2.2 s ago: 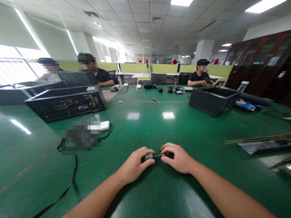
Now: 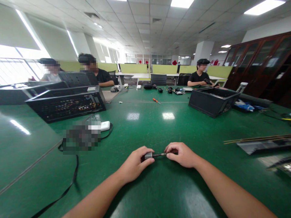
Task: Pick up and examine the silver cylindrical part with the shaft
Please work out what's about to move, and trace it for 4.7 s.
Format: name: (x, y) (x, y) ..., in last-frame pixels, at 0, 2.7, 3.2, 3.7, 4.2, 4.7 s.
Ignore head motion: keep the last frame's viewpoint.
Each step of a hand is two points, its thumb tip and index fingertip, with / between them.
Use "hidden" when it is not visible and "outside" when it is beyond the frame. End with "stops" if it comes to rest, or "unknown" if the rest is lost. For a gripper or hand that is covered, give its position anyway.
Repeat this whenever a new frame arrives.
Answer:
silver cylindrical part with shaft: (151, 156) outside (149, 155) (148, 155) (150, 159) (150, 159)
right hand: (168, 156)/(167, 157) outside/(61, 199) (164, 150)/(159, 145) (158, 162)/(155, 153) (156, 163)/(153, 159) (155, 163)/(154, 159)

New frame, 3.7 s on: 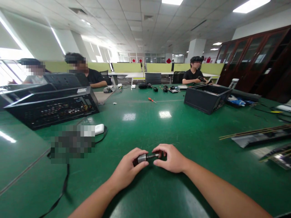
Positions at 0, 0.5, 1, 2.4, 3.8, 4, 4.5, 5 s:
left hand: (148, 161)/(149, 155) (151, 167)/(152, 159) (151, 167)/(152, 159) (150, 164)/(152, 158) (149, 163)/(150, 157) (149, 163)/(150, 157) (148, 162)/(149, 156) (147, 161)/(149, 155)
right hand: (155, 164)/(152, 155) (153, 165)/(151, 161) (153, 165)/(152, 161) (154, 163)/(153, 161) (156, 161)/(155, 159) (157, 161)/(155, 159) (157, 160)/(156, 159) (158, 159)/(157, 158)

